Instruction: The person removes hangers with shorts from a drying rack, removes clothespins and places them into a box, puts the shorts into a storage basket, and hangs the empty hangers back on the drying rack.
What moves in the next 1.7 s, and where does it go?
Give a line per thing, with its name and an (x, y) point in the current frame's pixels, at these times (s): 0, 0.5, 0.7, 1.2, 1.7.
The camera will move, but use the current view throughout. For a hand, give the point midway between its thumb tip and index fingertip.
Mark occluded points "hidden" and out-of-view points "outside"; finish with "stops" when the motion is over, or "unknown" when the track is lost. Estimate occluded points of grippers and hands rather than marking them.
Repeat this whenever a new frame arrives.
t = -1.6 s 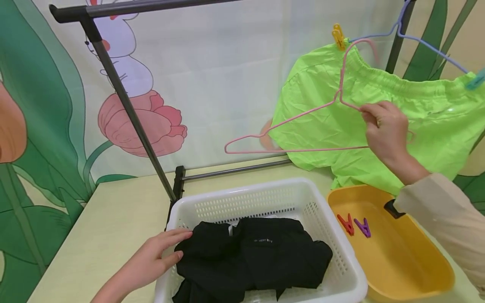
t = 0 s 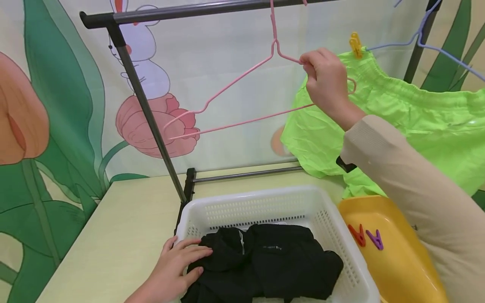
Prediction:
pink wire hanger: (275, 49) (259, 27) (260, 29) (271, 44) (273, 55)
right hand: (291, 72) (277, 57) (278, 59) (285, 69) (281, 77)

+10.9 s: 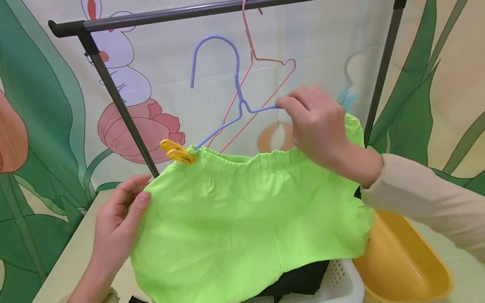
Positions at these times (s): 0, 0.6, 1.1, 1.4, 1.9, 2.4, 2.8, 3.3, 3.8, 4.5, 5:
blue wire hanger: (242, 106) (243, 126) (239, 148) (239, 163) (236, 181) (232, 187) (222, 192) (210, 195) (201, 197) (186, 199) (172, 193)
neon green shorts: (246, 215) (248, 226) (245, 237) (241, 245) (238, 254) (237, 259) (234, 259) (226, 259) (218, 259) (200, 262) (190, 256)
yellow clothespin: (177, 152) (181, 165) (181, 178) (182, 190) (181, 206) (177, 213) (165, 218) (153, 220) (143, 222) (123, 220) (109, 215)
light blue clothespin: (346, 100) (335, 123) (327, 151) (322, 166) (319, 184) (317, 189) (303, 213) (294, 209) (284, 209) (268, 215) (263, 200)
left hand: (155, 182) (169, 189) (165, 197) (165, 211) (164, 221) (161, 227) (151, 230) (141, 230) (131, 230) (112, 226) (104, 222)
right hand: (283, 111) (276, 129) (267, 150) (263, 165) (260, 183) (256, 189) (265, 188) (278, 190) (276, 197) (264, 206) (259, 194)

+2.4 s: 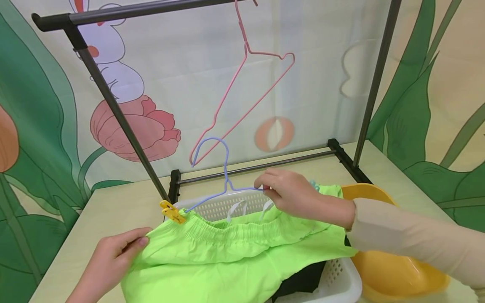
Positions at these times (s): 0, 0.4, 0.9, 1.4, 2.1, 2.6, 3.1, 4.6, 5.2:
blue wire hanger: (228, 185) (219, 190) (207, 193) (197, 195) (182, 198) (168, 191) (185, 184) (206, 193) (210, 197)
neon green shorts: (233, 257) (232, 256) (223, 257) (216, 257) (197, 260) (187, 254) (203, 250) (219, 252) (220, 254)
yellow clothespin: (172, 212) (161, 217) (149, 220) (139, 221) (118, 220) (103, 215) (128, 212) (153, 222) (155, 222)
light blue clothespin: (314, 185) (300, 210) (291, 205) (281, 206) (265, 212) (260, 198) (275, 189) (307, 191) (336, 182)
left hand: (157, 226) (147, 229) (136, 230) (126, 230) (107, 226) (98, 222) (126, 220) (146, 226) (147, 225)
right hand: (253, 186) (262, 186) (275, 187) (273, 195) (261, 203) (256, 192) (269, 182) (298, 178) (326, 170)

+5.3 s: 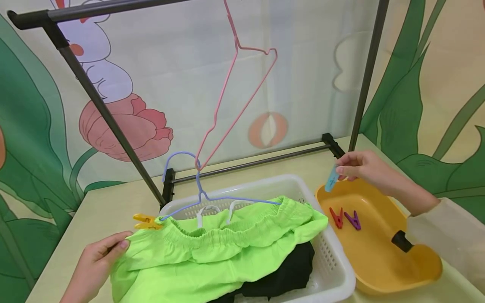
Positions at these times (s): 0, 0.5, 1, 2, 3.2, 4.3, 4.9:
blue wire hanger: (202, 196) (201, 192) (207, 192) (210, 189) stops
yellow clothespin: (147, 222) (145, 222) (148, 220) (154, 218) stops
light blue clothespin: (333, 178) (341, 195) (349, 211) (349, 237) (347, 245) (342, 248) (342, 248)
right hand: (321, 168) (324, 181) (326, 194) (327, 218) (324, 222) (320, 193) (306, 182)

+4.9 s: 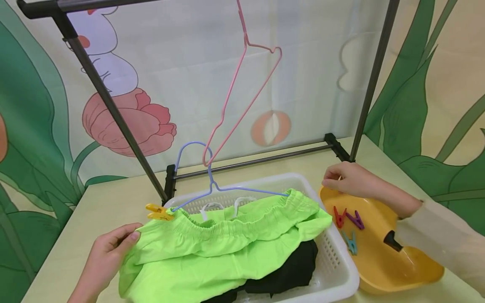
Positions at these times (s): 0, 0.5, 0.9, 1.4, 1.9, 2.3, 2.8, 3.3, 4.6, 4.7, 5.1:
blue wire hanger: (214, 186) (213, 186) (213, 186) (213, 184) (214, 182) (214, 180) (214, 179) (214, 164) (214, 168) stops
neon green shorts: (220, 248) (220, 249) (219, 249) (220, 249) (219, 248) (218, 250) (213, 252) (209, 252) (208, 254) stops
yellow clothespin: (160, 213) (159, 213) (159, 213) (159, 211) (162, 208) (163, 205) stops
right hand: (310, 181) (296, 175) (288, 175) (277, 176) (257, 183) (237, 191) (215, 190) (197, 189) (161, 189) (161, 190) (162, 195)

